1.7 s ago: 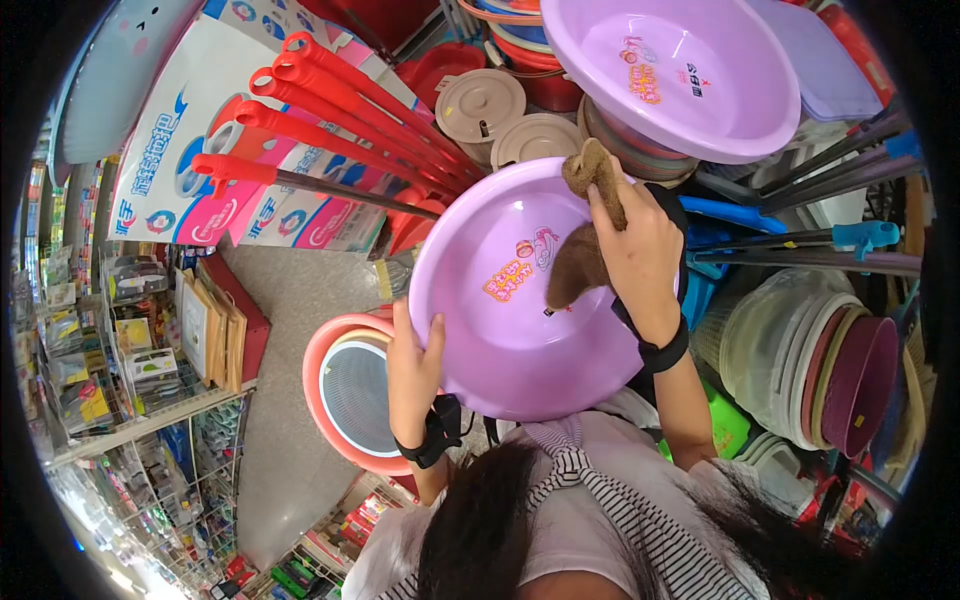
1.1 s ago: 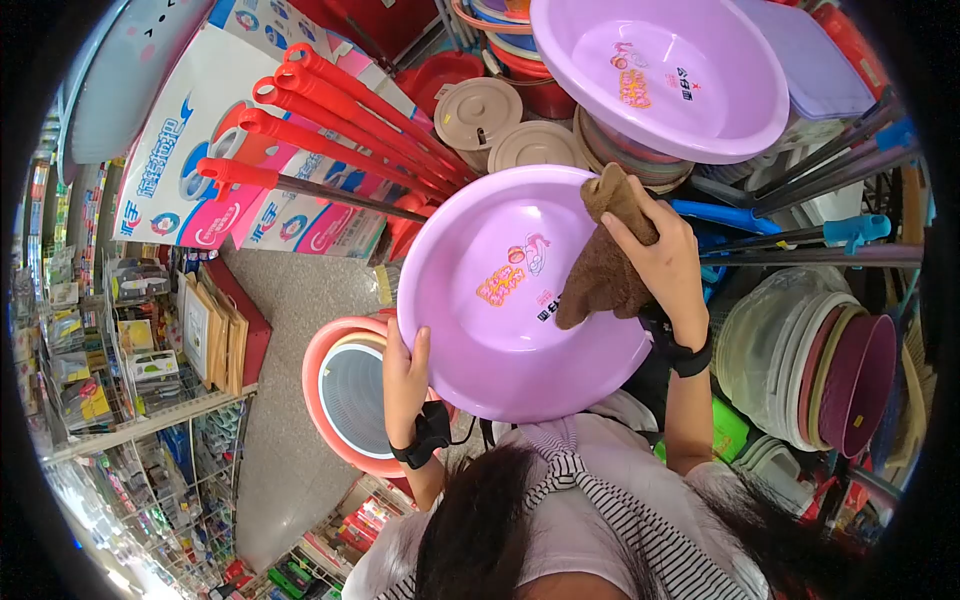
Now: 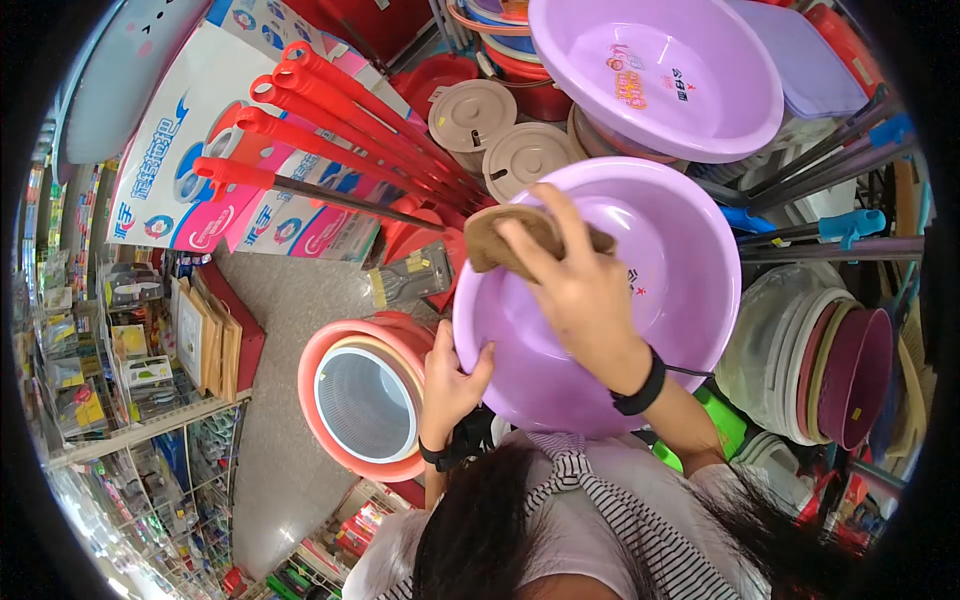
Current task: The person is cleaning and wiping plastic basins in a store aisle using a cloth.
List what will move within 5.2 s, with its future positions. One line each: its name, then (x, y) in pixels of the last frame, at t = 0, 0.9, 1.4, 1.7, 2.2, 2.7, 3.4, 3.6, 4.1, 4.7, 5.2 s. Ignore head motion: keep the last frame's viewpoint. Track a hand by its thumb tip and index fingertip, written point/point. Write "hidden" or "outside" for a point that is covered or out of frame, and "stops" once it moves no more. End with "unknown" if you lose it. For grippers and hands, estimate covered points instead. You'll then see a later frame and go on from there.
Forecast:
purple plastic basin: (595, 294) (564, 308) (577, 305) (592, 301) (606, 321) (601, 315) (596, 311) (593, 307) (599, 304) (605, 320) (606, 319)
brown cloth: (518, 240) (523, 251) (604, 257) (595, 243) (548, 271) (565, 271) (570, 265) (560, 265) (593, 241) (574, 278) (538, 264)
left hand: (491, 342)/(470, 331) (452, 316)/(436, 303) (460, 317)/(450, 314) (479, 332)/(468, 326) (507, 338)/(498, 318) (501, 341)/(486, 336) (485, 340)/(469, 324) (485, 303)/(471, 284) (481, 328)/(468, 320) (500, 332)/(486, 319) (503, 336)/(485, 332)
right hand: (538, 264)/(505, 231) (533, 246)/(505, 222) (623, 214)/(632, 185) (608, 197)/(605, 164) (574, 277)/(550, 250) (589, 232)/(595, 194) (575, 228)/(583, 189) (559, 241)/(564, 201) (620, 187)/(638, 161) (561, 257)/(558, 220) (531, 296)/(520, 249)

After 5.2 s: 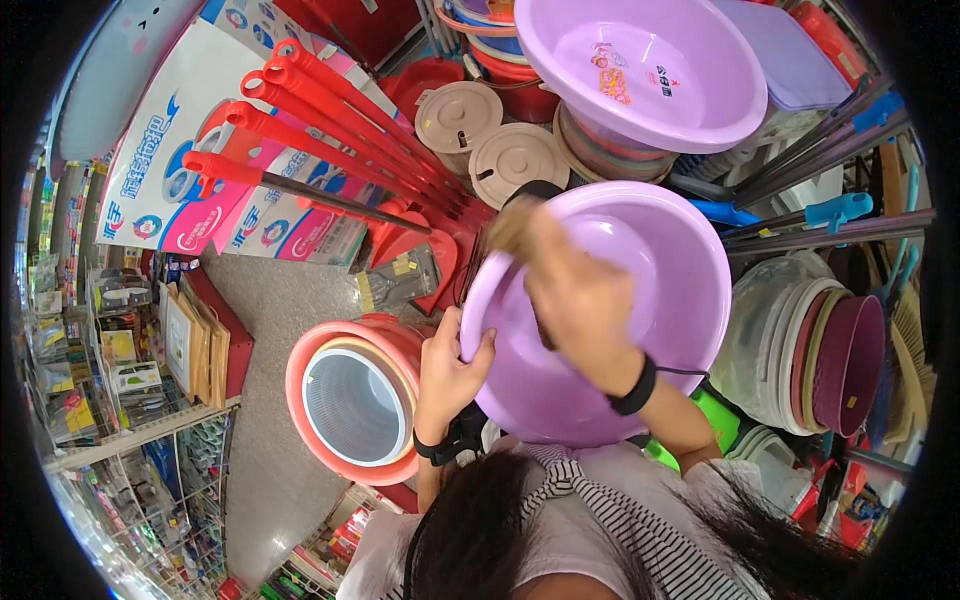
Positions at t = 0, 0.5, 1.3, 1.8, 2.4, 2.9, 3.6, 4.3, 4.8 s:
purple plastic basin: (594, 312) (588, 306) (624, 305) (600, 311) (599, 311) (604, 303) (608, 304) (607, 306) (594, 308)
brown cloth: (523, 255) (566, 253) (603, 254) (614, 255) (613, 255) (611, 248) (541, 269) (619, 251) (578, 261)
left hand: (490, 331)/(472, 327) (485, 304)/(471, 293) (527, 378)/(522, 353) (493, 324)/(479, 317) (493, 329)/(479, 325) (496, 284)/(490, 282) (476, 301)/(476, 277) (503, 334)/(495, 323) (480, 287)/(477, 255)
right hand: (517, 288)/(505, 239) (586, 212)/(601, 171) (614, 194)/(621, 162) (643, 204)/(653, 166) (654, 213)/(665, 180) (643, 204)/(652, 172) (518, 309)/(495, 275) (658, 201)/(672, 158) (603, 226)/(600, 183)

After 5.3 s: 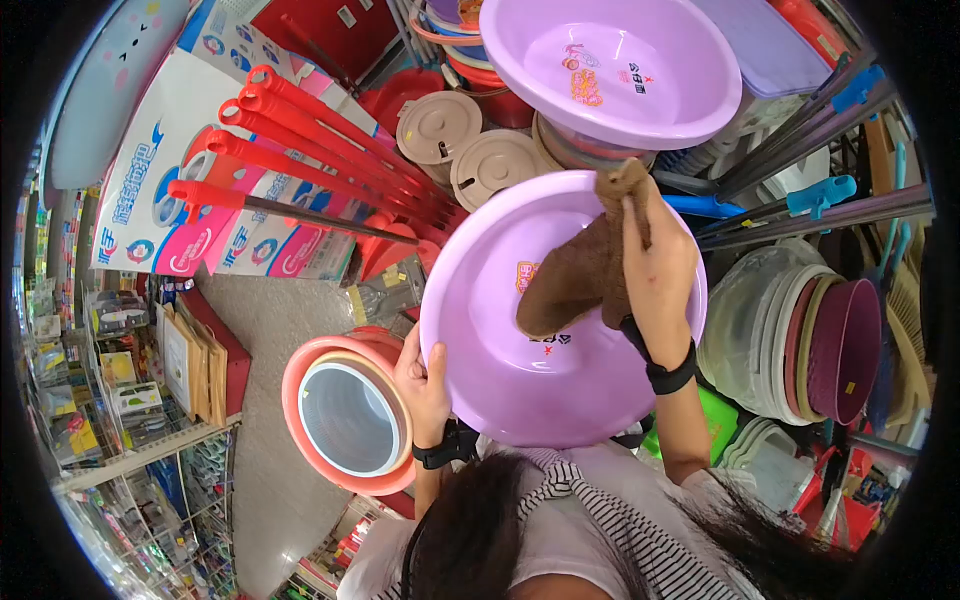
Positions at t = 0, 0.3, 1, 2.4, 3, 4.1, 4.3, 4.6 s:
purple plastic basin: (562, 307) (557, 304) (571, 295) (571, 287) (574, 296) (579, 303) (587, 302) (585, 295)
brown cloth: (588, 259) (558, 266) (552, 304) (565, 301) (592, 294) (546, 303) (526, 307) (553, 280)
left hand: (439, 343)/(429, 313) (438, 339)/(428, 308) (436, 311)/(432, 279) (440, 296)/(440, 272) (451, 323)/(447, 296) (454, 323)/(448, 294) (463, 318)/(456, 286) (459, 318)/(452, 287)
right hand: (628, 208)/(633, 173) (594, 222)/(590, 190) (484, 340)/(491, 333) (499, 340)/(506, 323) (616, 237)/(613, 228) (556, 244)/(566, 243) (514, 275)/(527, 265) (554, 234)/(560, 217)

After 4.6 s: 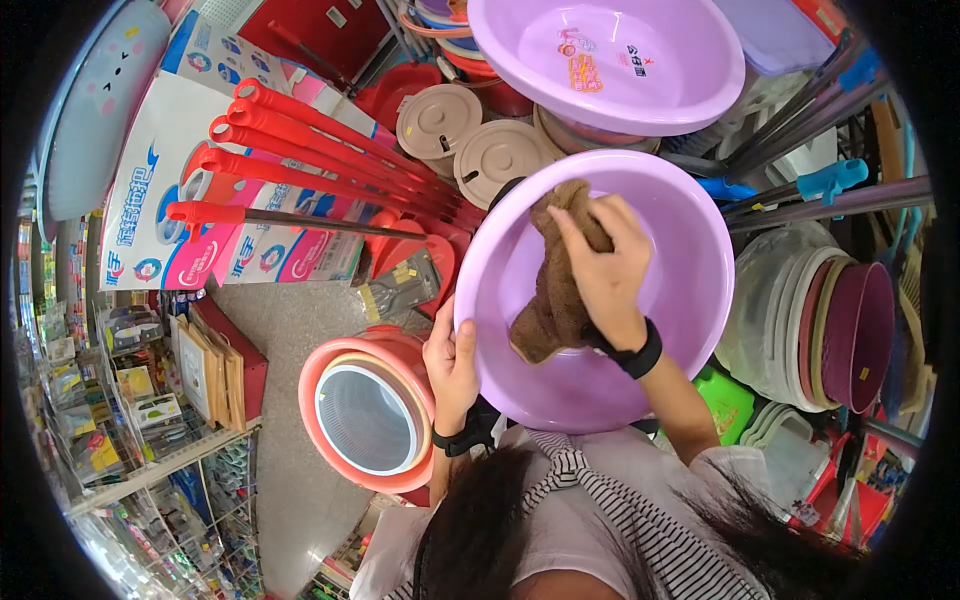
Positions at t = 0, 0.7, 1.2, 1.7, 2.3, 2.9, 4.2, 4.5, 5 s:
purple plastic basin: (593, 289) (590, 299) (606, 315) (598, 320) (586, 322) (586, 321) (583, 313) (584, 316) (574, 312)
brown cloth: (558, 277) (524, 327) (553, 320) (586, 316) (579, 322) (578, 320) (576, 329) (577, 329) (566, 333)
left hand: (466, 320)/(457, 288) (461, 328)/(456, 304) (480, 342)/(470, 313) (494, 320)/(479, 292) (480, 327)/(465, 304) (484, 326)/(471, 307) (483, 332)/(467, 303) (483, 333)/(467, 300) (397, 380)/(383, 316)
right hand: (557, 229)/(563, 212) (503, 295)/(503, 267) (534, 338)/(520, 304) (537, 321)/(517, 286) (526, 322)/(506, 292) (524, 319)/(507, 292) (515, 322)/(501, 291) (510, 323)/(499, 293) (494, 331)/(488, 305)

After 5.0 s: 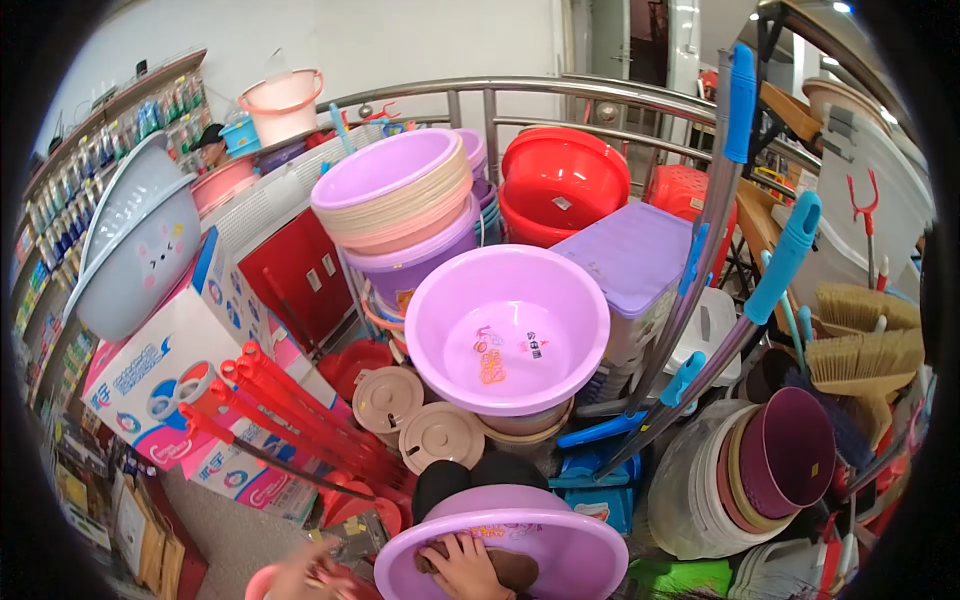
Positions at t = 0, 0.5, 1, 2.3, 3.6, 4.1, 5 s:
purple plastic basin: (501, 549) (497, 563) (503, 563) (515, 552) (503, 548) (511, 542) (481, 518)
brown cloth: (497, 565) (490, 570) (494, 570) (501, 567) (493, 555) (494, 548) (499, 507)
right hand: (432, 568)/(424, 548) (433, 579)/(418, 555) (435, 580)/(422, 556) (434, 581)/(420, 556) (437, 568)/(426, 544) (445, 551)/(431, 528) (446, 500)/(437, 477)

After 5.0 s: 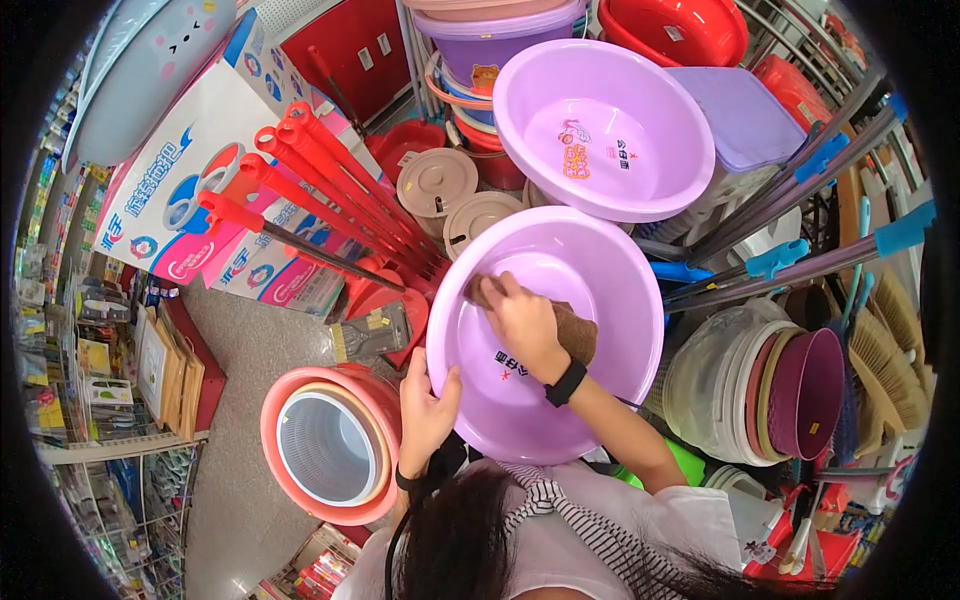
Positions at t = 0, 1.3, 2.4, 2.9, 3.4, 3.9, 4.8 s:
brown cloth: (555, 324) (560, 330) (548, 347) (584, 343) (530, 419) (532, 361) (520, 322)
left hand: (458, 369)/(447, 363) (457, 365)/(445, 356) (450, 353)/(439, 342) (449, 364)/(439, 356) stops
right hand: (500, 305)/(496, 277) (519, 310)/(517, 293) (493, 365)/(488, 359) (578, 294)/(574, 292) (523, 412)/(524, 406) (543, 310)/(533, 292) (471, 344)/(463, 311)

